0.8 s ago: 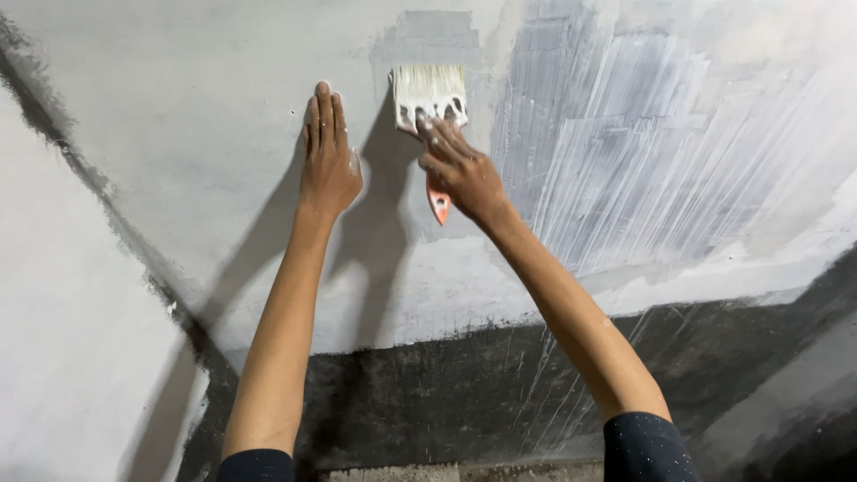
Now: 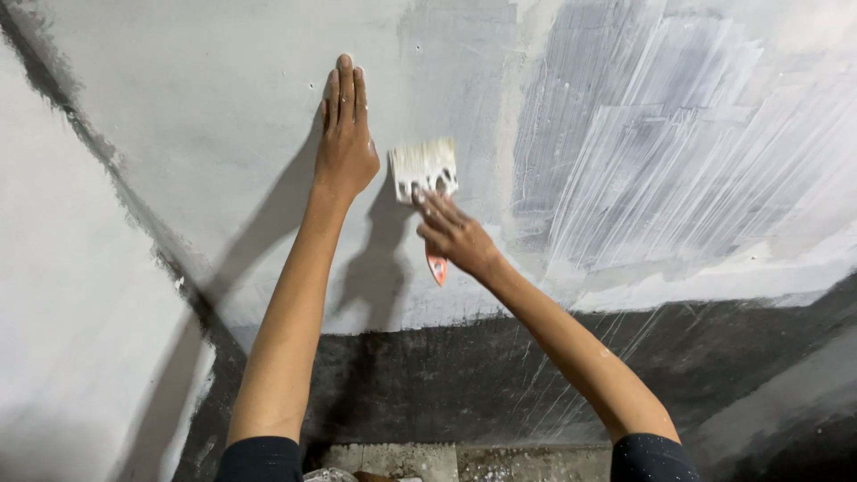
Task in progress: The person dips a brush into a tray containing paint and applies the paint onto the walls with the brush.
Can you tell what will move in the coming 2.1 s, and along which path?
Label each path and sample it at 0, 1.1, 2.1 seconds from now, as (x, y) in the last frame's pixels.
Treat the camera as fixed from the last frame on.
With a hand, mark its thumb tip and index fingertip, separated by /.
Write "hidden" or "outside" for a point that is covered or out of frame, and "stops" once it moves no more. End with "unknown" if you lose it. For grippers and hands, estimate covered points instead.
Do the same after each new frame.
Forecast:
wide paintbrush with orange handle: (427, 194) (436, 91) (421, 234)
left hand: (353, 132)/(355, 69) (326, 147)/(309, 91) (305, 157)/(286, 105)
right hand: (438, 222)/(424, 223) (434, 133)/(429, 125) (433, 256)/(420, 259)

